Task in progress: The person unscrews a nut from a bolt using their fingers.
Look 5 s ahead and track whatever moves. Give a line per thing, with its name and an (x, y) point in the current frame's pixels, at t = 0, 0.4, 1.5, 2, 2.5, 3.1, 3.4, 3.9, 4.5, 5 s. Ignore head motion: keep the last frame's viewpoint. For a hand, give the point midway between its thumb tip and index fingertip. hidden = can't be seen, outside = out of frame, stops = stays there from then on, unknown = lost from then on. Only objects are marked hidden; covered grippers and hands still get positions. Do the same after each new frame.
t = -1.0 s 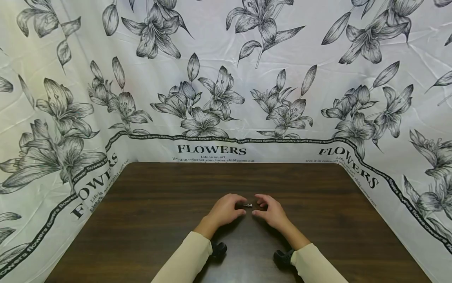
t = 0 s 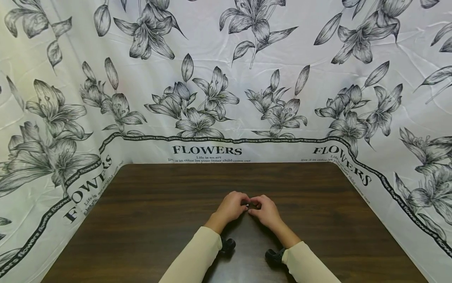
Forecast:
small metal bolt: (248, 205) (247, 205) (244, 205) (244, 204) (241, 203) (239, 202) (239, 201) (238, 200) (236, 197) (234, 196)
small metal nut: hidden hidden hidden hidden (241, 203) (239, 202) (240, 201) (239, 200) (237, 197) (235, 196)
left hand: (244, 207) (243, 205) (239, 204) (237, 204) (235, 205) (232, 204) (233, 203) (233, 201) (231, 199) (230, 197)
right hand: (245, 208) (244, 207) (239, 209) (241, 207) (239, 204) (237, 203) (237, 204) (236, 202) (234, 199) (232, 198)

